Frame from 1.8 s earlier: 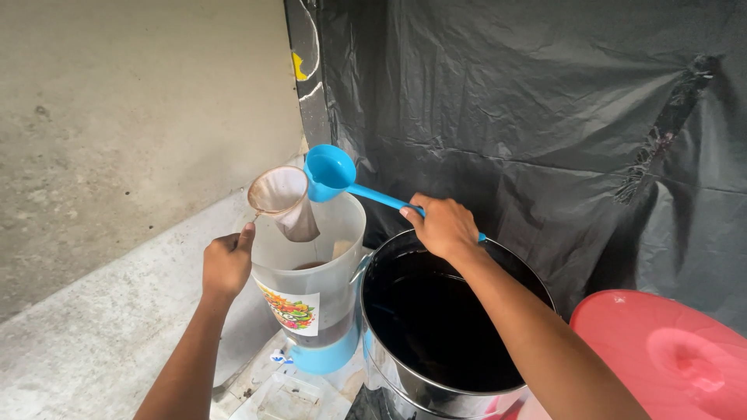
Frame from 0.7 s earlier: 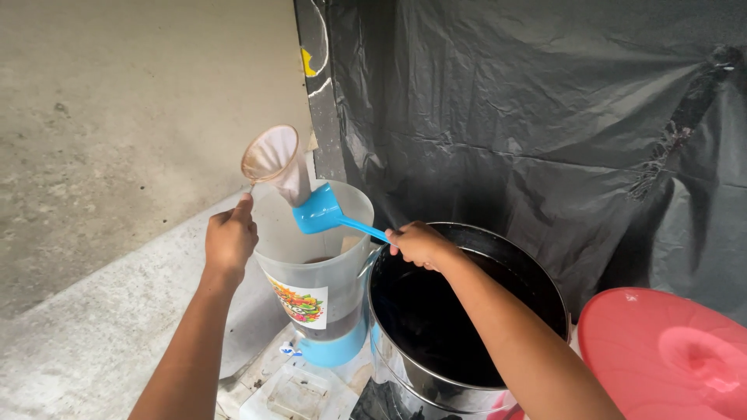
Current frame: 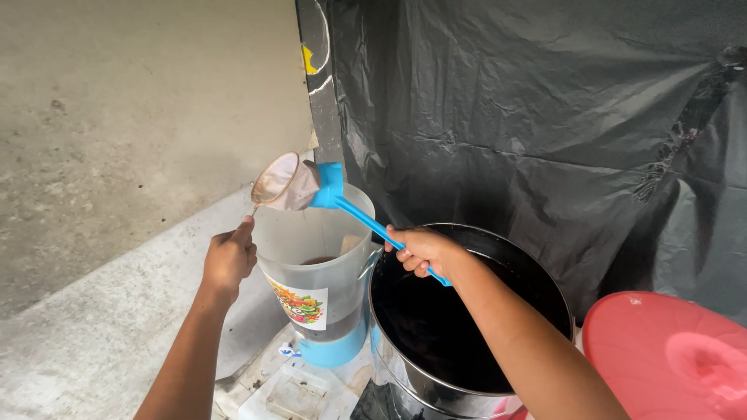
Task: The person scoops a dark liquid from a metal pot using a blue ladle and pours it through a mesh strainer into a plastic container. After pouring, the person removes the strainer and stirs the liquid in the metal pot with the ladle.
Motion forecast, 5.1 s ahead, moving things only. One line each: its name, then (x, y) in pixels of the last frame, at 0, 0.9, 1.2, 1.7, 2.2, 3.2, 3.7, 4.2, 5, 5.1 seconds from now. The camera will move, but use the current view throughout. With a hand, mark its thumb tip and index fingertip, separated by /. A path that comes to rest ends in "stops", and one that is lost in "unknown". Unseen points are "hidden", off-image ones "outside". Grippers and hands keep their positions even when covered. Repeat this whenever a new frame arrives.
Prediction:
cloth mesh strainer with wire handle: (282, 186) (286, 187) (286, 191) (289, 195) (291, 197) (285, 202) (285, 203) (285, 203) (281, 205) (280, 209)
blue plastic ladle: (337, 196) (343, 175) (345, 174) (348, 176) (352, 176) (348, 176) (348, 176) (349, 176) (358, 181) (362, 178)
left hand: (248, 219)/(248, 250) (255, 222)/(258, 254) (255, 227)/(259, 258) (256, 229)/(263, 262) (257, 233)/(262, 264) (250, 235)/(255, 267) (250, 235)/(255, 264) (249, 236)/(255, 266) (247, 240)/(253, 266) (244, 240)/(251, 265)
right hand: (385, 227)/(388, 250) (401, 216)/(403, 234) (400, 214)/(408, 218) (404, 215)/(412, 212) (412, 214)/(416, 210) (409, 213)/(417, 217) (409, 212)/(418, 217) (409, 212)/(418, 217) (411, 214)/(418, 209) (414, 213)/(421, 206)

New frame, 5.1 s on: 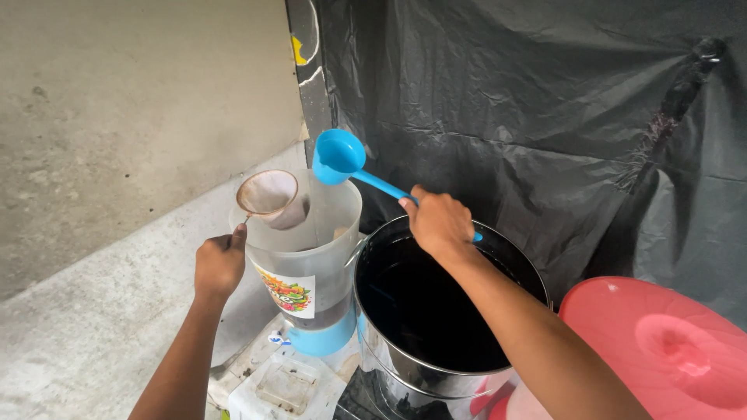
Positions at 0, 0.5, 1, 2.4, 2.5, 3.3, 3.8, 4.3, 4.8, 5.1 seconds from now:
cloth mesh strainer with wire handle: (271, 199) (253, 189) (240, 175) (247, 189) (243, 190) (260, 182) (239, 192) (245, 194) (259, 188) (236, 175)
blue plastic ladle: (353, 168) (354, 162) (376, 163) (390, 181) (390, 188) (359, 183) (303, 221) (305, 241) (308, 250) (312, 247)
left hand: (235, 230)/(242, 255) (223, 232)/(238, 264) (212, 225)/(229, 267) (224, 244)/(246, 281) (225, 245)/(241, 285) (229, 236)/(245, 277) (215, 243)/(231, 281) (218, 240)/(229, 279) (234, 232)/(240, 270) (213, 228)/(226, 267)
right hand: (404, 202)/(411, 196) (417, 201)/(424, 197) (452, 196)/(458, 196) (473, 210)/(479, 207) (472, 210)/(479, 206) (445, 205)/(442, 193) (354, 204)/(345, 200) (331, 214)/(326, 221) (323, 221)/(327, 219) (320, 214)/(330, 203)

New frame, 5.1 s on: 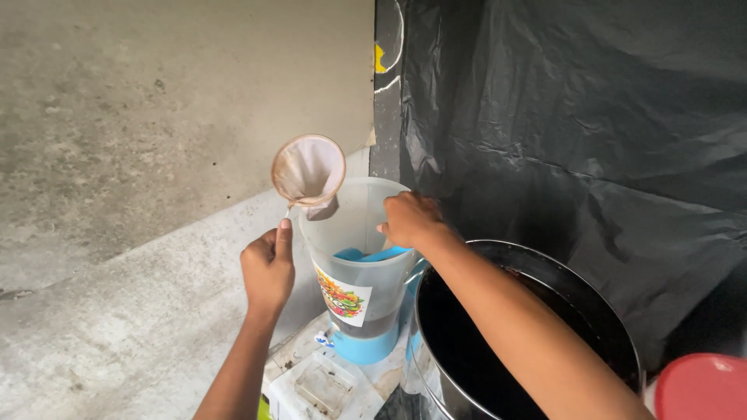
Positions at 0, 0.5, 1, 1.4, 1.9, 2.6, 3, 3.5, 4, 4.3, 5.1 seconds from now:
cloth mesh strainer with wire handle: (309, 176) (280, 204) (269, 304) (291, 349) (293, 375) (316, 389) (323, 390) (322, 381) (323, 380) (317, 382) (313, 379)
blue plastic ladle: (369, 255) (385, 255) stops
left hand: (282, 224)/(287, 263) (256, 264)/(269, 310) (262, 366)/(273, 408) (289, 403)/outside (293, 419)/outside outside outside (301, 418)/outside (306, 414)/outside (302, 417)/outside (317, 413)/outside
right hand: (382, 224)/(392, 215) (365, 300)/(370, 273) (329, 390)/(340, 380) outside outside outside outside outside (350, 398)/(342, 402) (349, 383)/(352, 389) (317, 398)/(325, 390)

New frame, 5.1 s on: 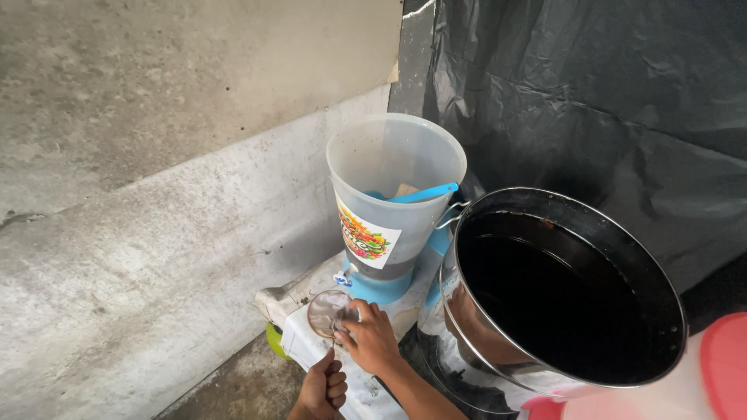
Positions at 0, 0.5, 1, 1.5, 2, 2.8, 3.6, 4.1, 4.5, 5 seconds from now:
cloth mesh strainer with wire handle: (330, 315) (345, 323) (342, 314) (343, 321) (353, 310) (346, 318) (358, 308) (335, 317) (352, 304) (350, 316)
left hand: (334, 345)/(325, 373) (342, 356)/(333, 384) (343, 344)/(333, 372) (346, 347)/(344, 364) (335, 393)/(341, 389) (327, 400)/(337, 389) (325, 409)/(336, 408) (321, 400)/(327, 398) (328, 393)/(332, 375) (318, 362)/(337, 364)
right hand: (336, 332)/(343, 326) (355, 330)/(356, 329) (355, 316)/(351, 320) (345, 344)/(337, 360) (357, 331)/(352, 351) (353, 333)/(348, 354) (355, 338)/(347, 353) (350, 331)/(343, 349) stops

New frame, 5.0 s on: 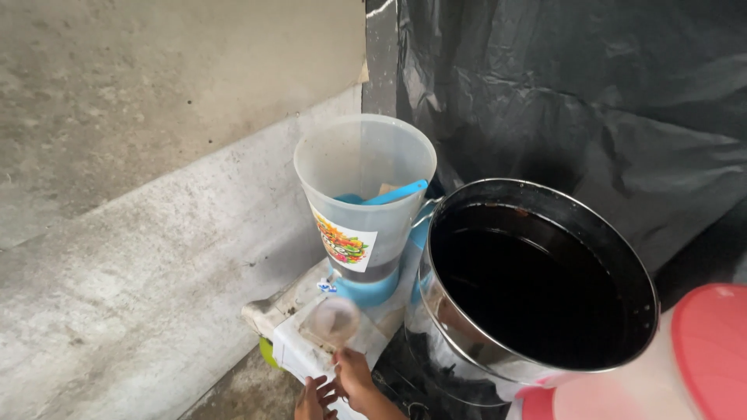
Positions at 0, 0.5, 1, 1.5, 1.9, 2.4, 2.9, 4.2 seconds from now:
left hand: (307, 370)/(327, 370) (302, 373)/(324, 376) (293, 370)/(319, 367) (295, 364)/(320, 367) (299, 361)/(312, 362) (302, 337)/(305, 336) (312, 328)/(311, 326) (327, 335)/(318, 328)
right hand: (338, 338)/(333, 359) (342, 348)/(336, 367) (348, 345)/(342, 364) (352, 340)/(346, 360) (352, 336)/(346, 355) (350, 336)/(347, 359) (357, 339)/(354, 363) (360, 347)/(361, 369)

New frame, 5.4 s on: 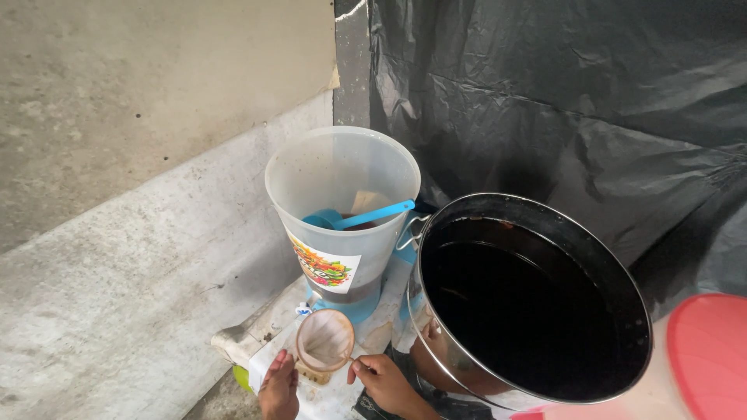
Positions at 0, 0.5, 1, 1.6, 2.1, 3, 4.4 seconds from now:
cloth mesh strainer with wire handle: (326, 341) (324, 342) (318, 340) (318, 350) (331, 343) (322, 346) (300, 354)
left hand: (293, 356)/(286, 350) (293, 353)/(289, 352) (304, 359)/(299, 359) (295, 374)/(292, 352) (299, 361)/(296, 354) (287, 359)/(271, 358) (301, 375)/(288, 368)
right hand: (349, 359)/(351, 384) (347, 359)/(347, 385) (343, 360)/(343, 385) (341, 370)/(341, 393) (344, 371)/(341, 391) (332, 368)/(329, 389) (302, 389)/(313, 389)

